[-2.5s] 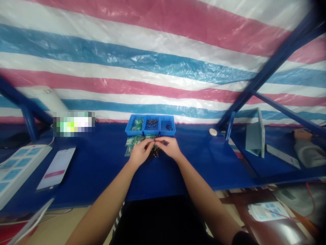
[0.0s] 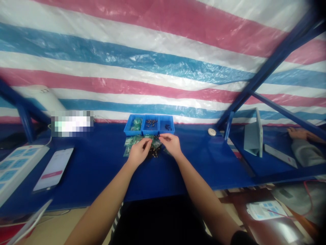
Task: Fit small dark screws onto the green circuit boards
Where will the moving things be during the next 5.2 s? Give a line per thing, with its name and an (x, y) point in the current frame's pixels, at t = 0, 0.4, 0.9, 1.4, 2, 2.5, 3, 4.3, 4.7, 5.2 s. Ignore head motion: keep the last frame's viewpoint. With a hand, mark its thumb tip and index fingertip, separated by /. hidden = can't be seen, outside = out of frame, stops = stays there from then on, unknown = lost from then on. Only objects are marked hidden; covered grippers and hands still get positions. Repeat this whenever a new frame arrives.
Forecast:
small green circuit board: hidden hidden hidden hidden hidden hidden (161, 137) (156, 138) stops
right hand: (161, 138)/(160, 136) (165, 133)/(165, 128) (161, 141)/(155, 139) (162, 140)/(159, 139) (165, 143)/(161, 142) (170, 137)/(167, 137) (163, 139)/(161, 138) (158, 141)/(156, 138) stops

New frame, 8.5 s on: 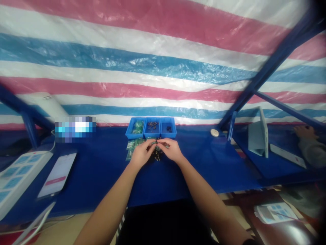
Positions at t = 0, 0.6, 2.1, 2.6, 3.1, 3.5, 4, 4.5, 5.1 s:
right hand: (158, 145)/(156, 141) (158, 145)/(156, 141) (158, 144)/(157, 141) (157, 143)/(157, 136) (163, 144)/(160, 144) (163, 152)/(163, 152) (161, 152)/(162, 152) (161, 147)/(159, 146) (158, 146)/(156, 142)

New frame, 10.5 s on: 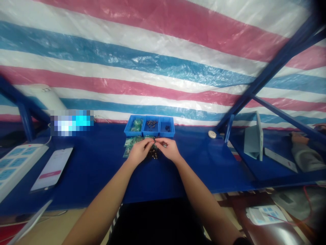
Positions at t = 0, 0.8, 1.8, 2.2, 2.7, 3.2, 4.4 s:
small clear bag of green circuit boards: hidden hidden hidden hidden hidden (154, 144) (153, 137)
left hand: (153, 143)/(154, 142) (153, 144)/(154, 142) (153, 144)/(154, 142) (153, 144)/(154, 140) (153, 144)/(154, 141) (147, 141)/(149, 138) (150, 140)/(149, 137)
right hand: (157, 144)/(155, 140) (157, 144)/(155, 140) (157, 144)/(155, 140) (157, 144)/(156, 140) (157, 144)/(156, 140) (158, 140)/(163, 127) (158, 138)/(157, 137)

